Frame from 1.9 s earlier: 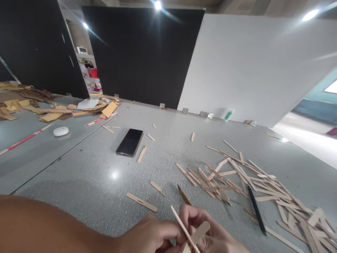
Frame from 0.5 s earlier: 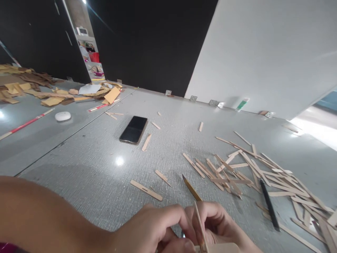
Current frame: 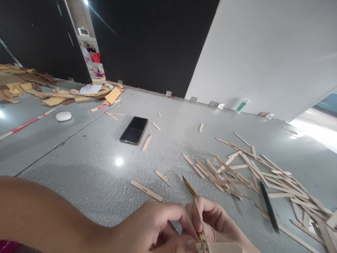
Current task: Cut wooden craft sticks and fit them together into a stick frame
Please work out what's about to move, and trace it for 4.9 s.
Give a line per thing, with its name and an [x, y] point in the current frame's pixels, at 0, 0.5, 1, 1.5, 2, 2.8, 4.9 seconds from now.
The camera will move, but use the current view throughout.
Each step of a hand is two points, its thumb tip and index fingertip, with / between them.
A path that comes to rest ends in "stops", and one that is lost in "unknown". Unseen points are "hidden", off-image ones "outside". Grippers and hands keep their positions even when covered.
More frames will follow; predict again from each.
cross-shaped craft stick assembly: [203, 239] [206, 238] [203, 246] [188, 234] [185, 232] [184, 232] [188, 232]
gold craft knife: [190, 188] [190, 188] [190, 188] [241, 197] [246, 246] [238, 252] [221, 229]
left hand: outside/[200, 252] outside outside [183, 222]/[173, 235] [179, 217]/[172, 234] [182, 217]/[169, 238] [185, 220]/[176, 235]
right hand: [195, 225]/[199, 231] [209, 172]/[208, 180] [234, 173]/[218, 166] [228, 185]/[219, 185] [198, 222]/[190, 227] [193, 230]/[182, 235] [217, 168]/[215, 176]

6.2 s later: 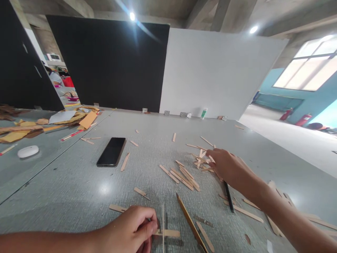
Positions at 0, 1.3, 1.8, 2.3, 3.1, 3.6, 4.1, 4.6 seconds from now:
cross-shaped craft stick assembly: [163, 232] [163, 234] [163, 235] [163, 235] [163, 235] [163, 235] [161, 218] [165, 218]
short wooden craft stick: [180, 163] [180, 163] [180, 163] [180, 163] [184, 170] [192, 168] [183, 190] [169, 217]
thin wooden craft stick: hidden [209, 168] [217, 164] [224, 160] stops
left hand: [158, 223]/[154, 239] [164, 225]/[153, 238] [166, 225]/[153, 236] [165, 227]/[152, 238] [162, 226]/[152, 238] [161, 227]/[152, 241] [158, 213]/[161, 199] [154, 220]/[161, 226]

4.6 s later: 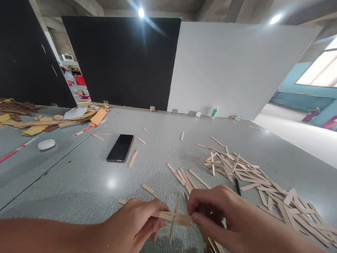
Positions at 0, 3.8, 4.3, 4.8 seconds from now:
right hand: [194, 215]/[192, 228] [197, 230]/[187, 226] [182, 203]/[182, 208] [181, 191]/[183, 193]

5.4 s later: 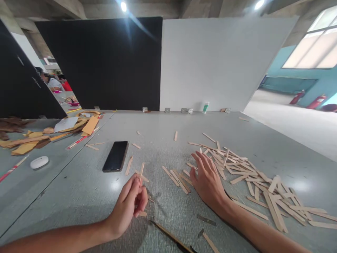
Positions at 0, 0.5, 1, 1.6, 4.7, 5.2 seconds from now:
cross-shaped craft stick assembly: [141, 176] [149, 177] [149, 176] [151, 178] [177, 227] [182, 227]
flat wooden craft stick piece: hidden outside [139, 251] [169, 200] hidden hidden
left hand: [142, 177]/[142, 194] [147, 178]/[146, 192] [147, 176]/[146, 189] [148, 177]/[149, 191] [166, 236]/[166, 242] [169, 245]/outside
right hand: [188, 165]/[189, 154] [166, 227]/[160, 232] [158, 235]/[154, 237] [171, 198]/[169, 189] unknown

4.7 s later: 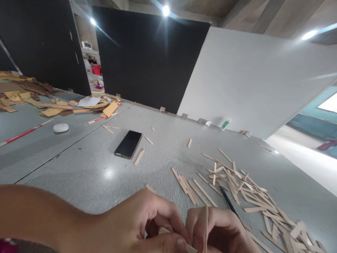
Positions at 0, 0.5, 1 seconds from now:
cross-shaped craft stick assembly: [205, 238] [207, 239] [193, 251]
left hand: [198, 242]/[184, 249] outside outside

